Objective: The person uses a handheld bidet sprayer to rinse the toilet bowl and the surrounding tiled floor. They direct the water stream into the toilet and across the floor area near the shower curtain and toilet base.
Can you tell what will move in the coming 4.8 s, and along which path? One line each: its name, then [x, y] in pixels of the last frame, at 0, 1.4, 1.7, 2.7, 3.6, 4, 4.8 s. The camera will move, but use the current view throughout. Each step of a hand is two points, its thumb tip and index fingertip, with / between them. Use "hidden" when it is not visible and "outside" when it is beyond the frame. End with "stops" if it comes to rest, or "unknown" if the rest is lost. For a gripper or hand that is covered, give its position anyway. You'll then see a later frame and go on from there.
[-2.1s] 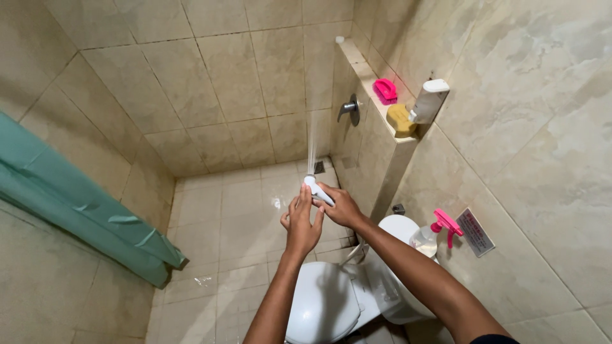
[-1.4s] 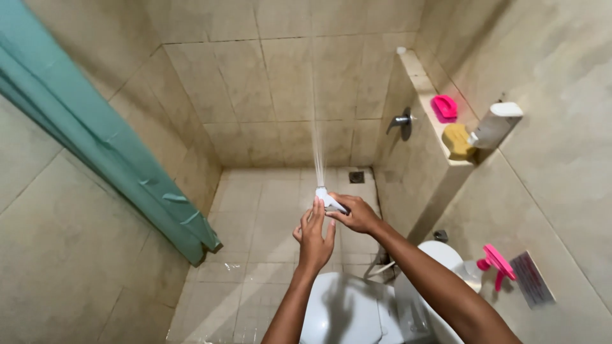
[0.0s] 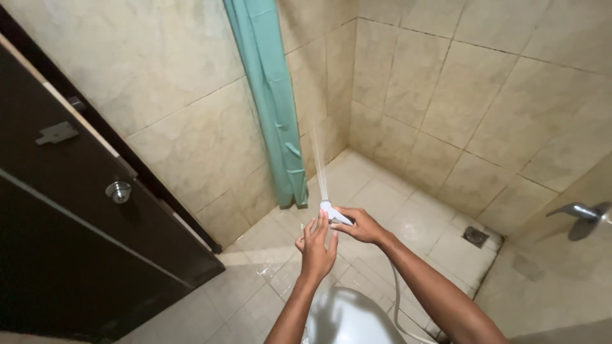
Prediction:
white handheld bidet sprayer: [334, 213] [330, 233] [333, 236] [334, 241] [346, 244] [348, 242] [358, 219]
left hand: [336, 236]/[325, 213] [331, 248]/[321, 229] [333, 250]/[323, 232] [334, 257]/[325, 237] [341, 257]/[337, 238] [343, 255]/[340, 237] [351, 229]/[352, 214]
right hand: [332, 227]/[327, 210] [328, 241]/[323, 234] [330, 244]/[324, 236] [330, 250]/[328, 243] [339, 251]/[339, 243] [341, 248]/[341, 242] [351, 221]/[353, 220]

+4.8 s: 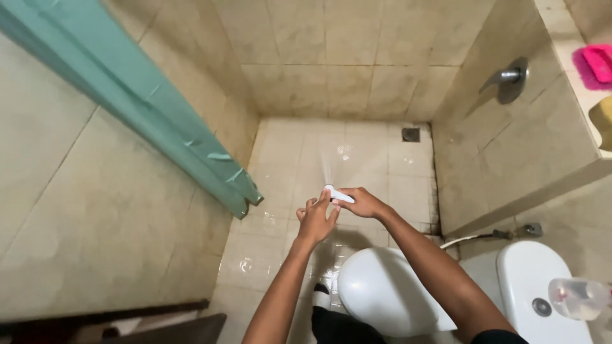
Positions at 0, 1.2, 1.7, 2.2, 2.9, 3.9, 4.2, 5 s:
white handheld bidet sprayer: [338, 194] [412, 188] [434, 182] [436, 150] [443, 144] [471, 219] [477, 236] [501, 289]
left hand: [338, 210]/[328, 191] [403, 199]/[405, 180] [420, 192]/[429, 171] [420, 163]/[430, 143] [425, 156]/[438, 135] [456, 221]/[473, 207] [463, 237]/[480, 223] [489, 293]/[506, 274]
right hand: [334, 202]/[333, 197] [404, 191]/[408, 184] [424, 185]/[428, 177] [425, 152]/[434, 144] [431, 147]/[439, 139] [460, 216]/[470, 214] [466, 232]/[474, 230] [489, 285]/[496, 279]

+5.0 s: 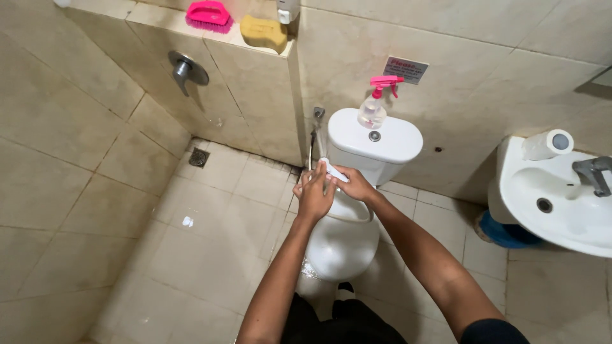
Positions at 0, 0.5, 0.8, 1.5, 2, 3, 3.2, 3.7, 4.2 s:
white handheld bidet sprayer: [334, 171] [347, 171] [352, 174] [369, 184] [375, 188] [402, 192] [408, 195] [378, 184] [360, 183]
left hand: [335, 182]/[323, 163] [347, 182]/[338, 161] [351, 184]/[345, 163] [364, 195]/[364, 174] [371, 199]/[372, 176] [398, 203]/[399, 181] [403, 204]/[404, 183] [378, 196]/[373, 174] [360, 195]/[351, 174]
right hand: [329, 178]/[326, 169] [341, 177]/[338, 167] [346, 179]/[345, 168] [359, 187]/[362, 177] [366, 191]/[369, 183] [394, 195]/[395, 187] [399, 197]/[397, 189] [372, 190]/[369, 179] [353, 189]/[351, 180]

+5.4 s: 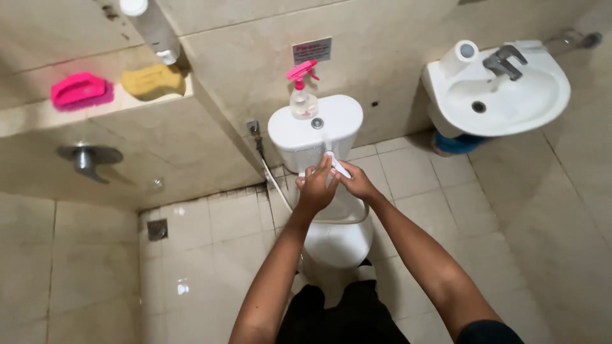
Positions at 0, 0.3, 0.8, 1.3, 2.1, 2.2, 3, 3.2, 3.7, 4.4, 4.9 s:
white handheld bidet sprayer: [338, 165] [343, 173] [348, 173] [368, 162] [352, 160] [346, 160] [330, 163] [341, 160] [363, 164] [361, 168] [358, 167]
left hand: [338, 178]/[329, 158] [340, 187]/[335, 164] [346, 186]/[343, 162] [366, 175]/[361, 152] [354, 174]/[344, 152] [348, 174]/[336, 152] [333, 178]/[320, 158] [342, 175]/[331, 154] [359, 178]/[356, 155] [355, 180]/[355, 158] [352, 179]/[353, 157]
right hand: [333, 172]/[329, 163] [334, 179]/[334, 170] [341, 177]/[343, 166] [359, 167]/[358, 156] [348, 167]/[342, 157] [341, 166]/[335, 158] [326, 172]/[321, 162] [335, 167]/[330, 159] [356, 169]/[355, 159] [352, 171]/[352, 163] [350, 170]/[352, 161]

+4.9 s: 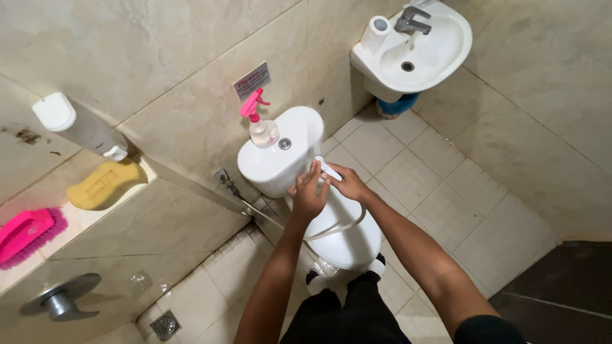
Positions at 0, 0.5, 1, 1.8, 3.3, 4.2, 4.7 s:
white handheld bidet sprayer: [328, 169] [344, 163] [367, 155] [391, 153] [379, 145] [356, 139] [351, 143]
left hand: [328, 183]/[319, 162] [344, 177]/[335, 155] [366, 167]/[358, 145] [391, 162]/[385, 143] [380, 154]/[370, 136] [362, 147]/[346, 132] [355, 152]/[340, 136]
right hand: [322, 176]/[319, 166] [338, 170]/[337, 159] [361, 160]/[359, 149] [385, 156]/[381, 155] [374, 149]/[367, 147] [355, 147]/[345, 142] [346, 150]/[339, 145]

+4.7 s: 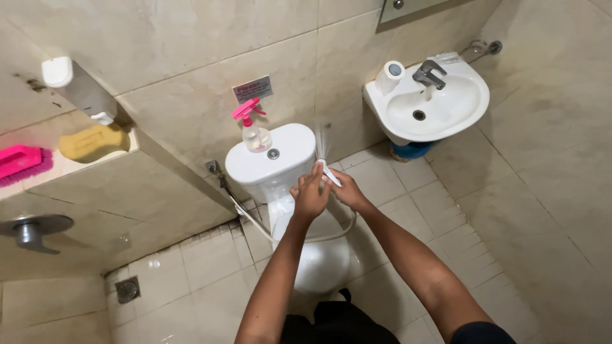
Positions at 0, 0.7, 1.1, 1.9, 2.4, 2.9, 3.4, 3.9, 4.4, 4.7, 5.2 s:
white handheld bidet sprayer: [330, 174] [286, 191] [271, 202] [250, 211] [260, 206] [275, 201] [296, 202] [318, 202] [335, 194] [356, 191] [385, 190]
left hand: [330, 184]/[321, 164] [286, 205]/[278, 183] [272, 214]/[262, 193] [253, 224]/[242, 204] [261, 219]/[250, 199] [275, 214]/[266, 193] [294, 214]/[287, 193] [315, 214]/[311, 191] [332, 205]/[329, 182] [354, 201]/[351, 177] [383, 201]/[383, 177]
right hand: [323, 179]/[320, 172] [279, 199]/[279, 189] [265, 210]/[265, 197] [245, 220]/[244, 208] [253, 215]/[252, 202] [269, 209]/[268, 197] [288, 208]/[289, 198] [310, 208]/[311, 196] [330, 201]/[330, 189] [348, 194]/[354, 183] [375, 192]/[382, 182]

